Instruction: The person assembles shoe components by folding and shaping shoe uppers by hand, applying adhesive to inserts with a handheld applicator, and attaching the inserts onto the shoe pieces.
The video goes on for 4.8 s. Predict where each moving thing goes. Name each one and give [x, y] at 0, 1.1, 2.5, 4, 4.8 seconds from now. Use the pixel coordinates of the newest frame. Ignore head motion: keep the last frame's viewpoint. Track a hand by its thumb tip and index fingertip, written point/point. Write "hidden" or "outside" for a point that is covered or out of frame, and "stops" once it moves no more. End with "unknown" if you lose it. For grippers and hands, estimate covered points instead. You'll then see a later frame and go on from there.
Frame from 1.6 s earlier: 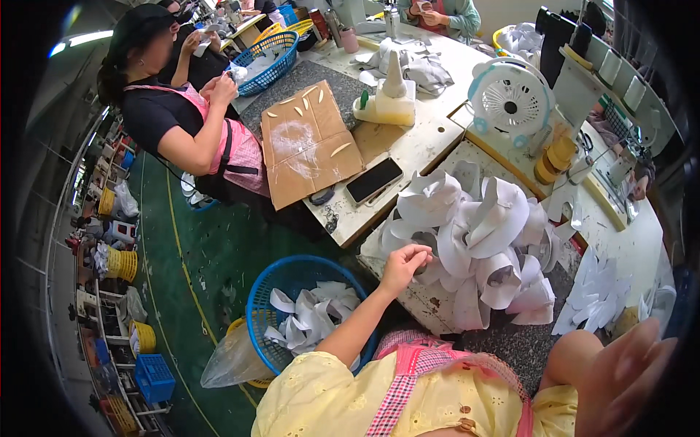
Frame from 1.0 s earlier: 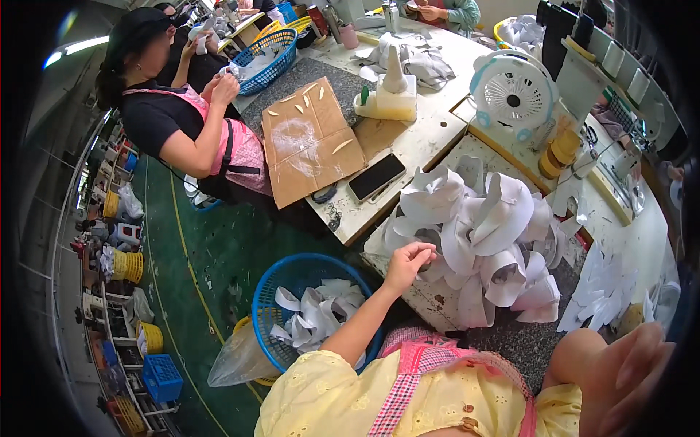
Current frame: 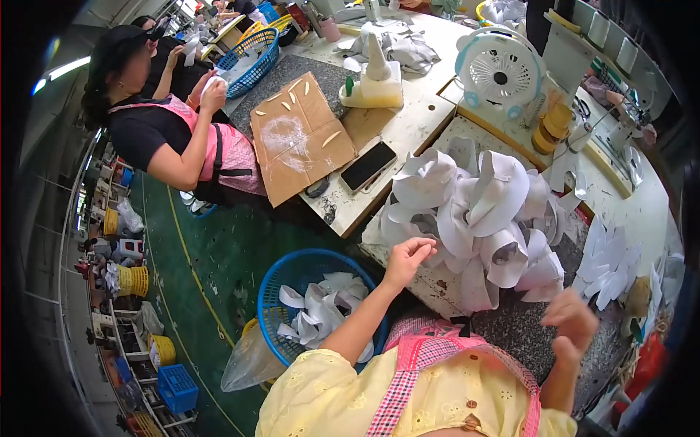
left hand: [429, 246]/[434, 242] [495, 354]/[499, 350] [510, 344]/[516, 339] [514, 348]/[523, 343] [508, 337]/[519, 328]
right hand: [552, 340]/[552, 327] [465, 406]/[470, 406] [425, 388]/[428, 387] [509, 366]/[513, 356] [492, 402]/[500, 391]

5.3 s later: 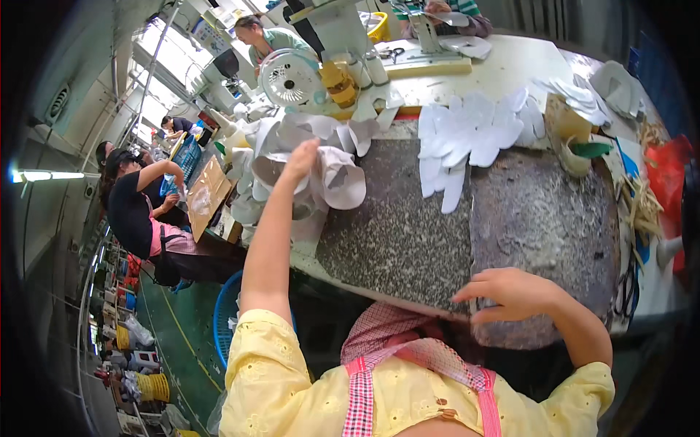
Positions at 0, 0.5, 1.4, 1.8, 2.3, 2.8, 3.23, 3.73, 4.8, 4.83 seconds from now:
plain white shoe upper: [339, 178] [351, 159] [401, 213] [393, 242] [408, 241] [411, 234] [415, 237] [422, 241] [407, 221] [402, 218]
white shoe upper with sparkly bow: hidden [347, 154] [384, 210] [372, 237] [394, 236] [404, 237] [408, 238] [421, 246] [403, 222] [399, 219]
left hand: [312, 141]/[313, 144] [358, 178]/[340, 171] [381, 249]/[380, 210] [366, 285]/[365, 264] [371, 280]/[372, 274] [353, 245]/[362, 241] [385, 252]/[401, 238] [393, 258]/[403, 250] [387, 197]/[393, 210] [380, 195]/[386, 209]
right hand: [474, 319]/[459, 296] [390, 197]/[395, 149] [410, 243]/[401, 226] [397, 268]/[384, 261] [410, 280]/[400, 273] [419, 269]/[415, 266] [422, 279]/[419, 266] [429, 214]/[437, 204] [416, 243]/[420, 245] [420, 245]/[424, 246]

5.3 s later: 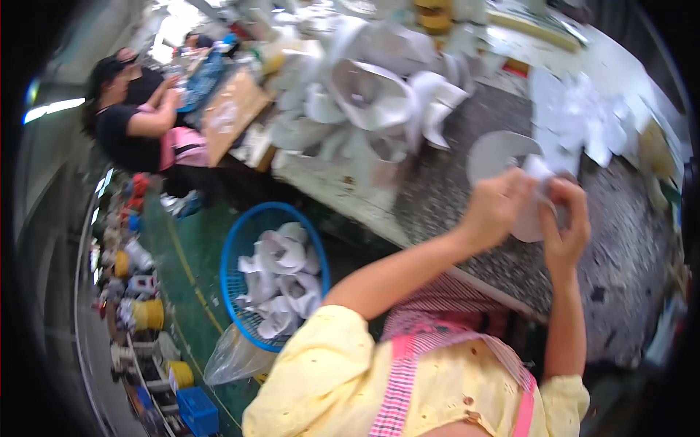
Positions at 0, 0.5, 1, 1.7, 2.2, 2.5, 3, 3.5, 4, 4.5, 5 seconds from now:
plain white shoe upper: [533, 199] [513, 260] [480, 270] [479, 249] [431, 195] stops
white shoe upper with sparkly bow: [501, 160] [501, 160] [543, 113] [543, 104] [542, 127] [539, 200] [533, 223] [524, 205] [497, 195] [493, 215] [498, 239]
left hand: [529, 178]/[523, 192] [459, 273]/[468, 265] [440, 275]/[447, 273] [437, 257]/[445, 255] [423, 177]/[421, 152] [524, 191]/[521, 154] [531, 171]/[513, 189] [513, 164]/[518, 165] [481, 127]/[491, 149] [495, 175]/[486, 184] [494, 208]/[476, 211]
right hand: [545, 203]/[555, 186] [568, 189]/[569, 173] [555, 141]/[550, 136] [590, 111]/[578, 116] [591, 129]/[574, 135] [575, 179]/[555, 175] [564, 193]/[551, 191] [552, 155]/[548, 173] [529, 142]/[522, 157] [533, 181]/[521, 187] [525, 244]/[531, 241]

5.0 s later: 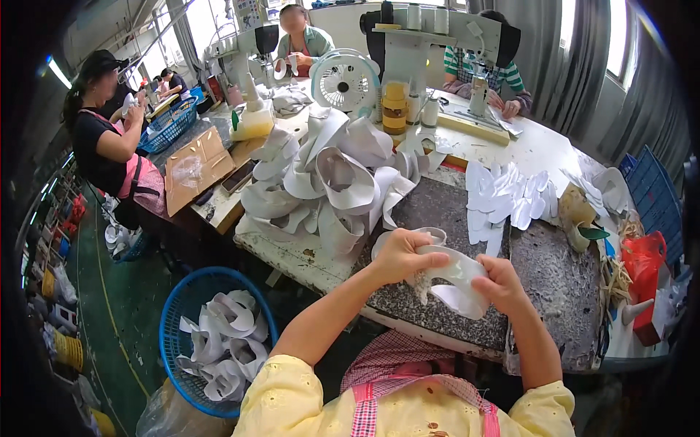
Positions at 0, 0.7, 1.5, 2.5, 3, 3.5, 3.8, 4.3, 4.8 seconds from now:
white shoe upper with sparkly bow: [451, 279] [454, 271] [465, 322] [452, 332] [467, 327] [466, 329] [467, 328] [466, 323] [445, 270]
left hand: [445, 260]/[430, 266] [464, 318]/[485, 274] [449, 357]/[453, 347] [430, 372]/[431, 357] [438, 344]/[448, 328] [437, 344]/[447, 331] [438, 343]/[448, 330] [439, 336]/[446, 322] [426, 216]/[435, 240]
right hand: [469, 282]/[474, 282] [464, 314]/[472, 304] [460, 350]/[484, 334] [452, 373]/[461, 359] [486, 348]/[481, 340] [483, 351]/[498, 336] [484, 351]/[498, 336] [482, 337]/[492, 326] [475, 231]/[472, 250]

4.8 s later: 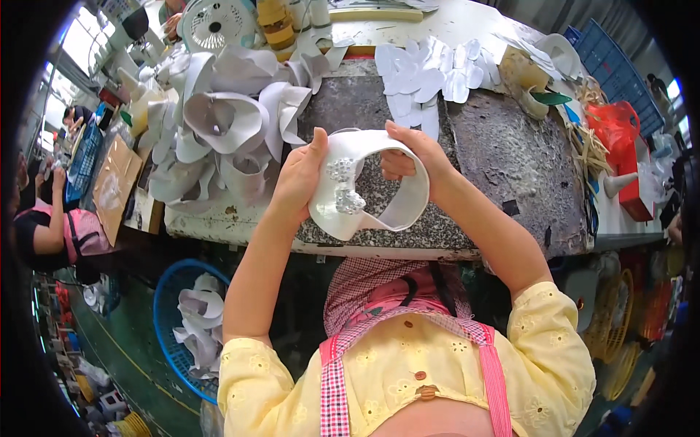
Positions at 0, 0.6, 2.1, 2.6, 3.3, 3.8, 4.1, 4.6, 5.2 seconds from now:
white shoe upper with sparkly bow: [369, 184] [342, 95] [264, 62] [322, 107] [237, 76] [206, 86] [237, 81] [318, 57] [327, 60]
left hand: [318, 127]/[346, 150] [294, 129]/[292, 120] [248, 76]/[271, 84] [273, 87]/[303, 114] [221, 88]/[250, 89] [214, 86]/[243, 97] [225, 81]/[257, 96] [280, 74]/[301, 89] [287, 69]/[309, 82]
right hand: [391, 123]/[395, 148] [412, 57]/[401, 74] [334, 57]/[330, 98] [367, 52]/[352, 73] [286, 22]/[278, 45] [283, 31]/[275, 60] [317, 23]/[307, 49] [351, 38]/[337, 42] [360, 51]/[347, 59]

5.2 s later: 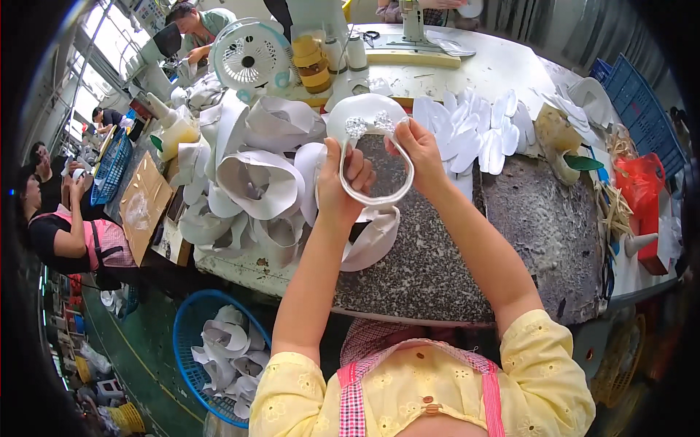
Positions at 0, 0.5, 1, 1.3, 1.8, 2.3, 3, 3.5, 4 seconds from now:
plain white shoe upper: [370, 237] [370, 237] [370, 237] [370, 233] [377, 240] [417, 246] [454, 258] [428, 256] [430, 267]
white shoe upper with sparkly bow: [370, 145] [402, 128] [397, 128] [397, 128] [397, 128] hidden hidden hidden hidden
left hand: [326, 139]/[348, 156] [353, 150]/[354, 145] [351, 190]/[345, 172] [365, 232]/[360, 214] [366, 240]/[362, 228] [397, 255]/[391, 241] [415, 301]/[415, 288] [422, 294]/[421, 286] [379, 237]/[388, 246]
right hand: [402, 122]/[387, 127] [434, 110]/[422, 110] [440, 120]/[446, 114] [430, 155]/[427, 150] [427, 257]/[420, 249] [452, 246]/[437, 232] [510, 261]/[483, 235] [434, 304]/[435, 261] [472, 277]/[460, 263]

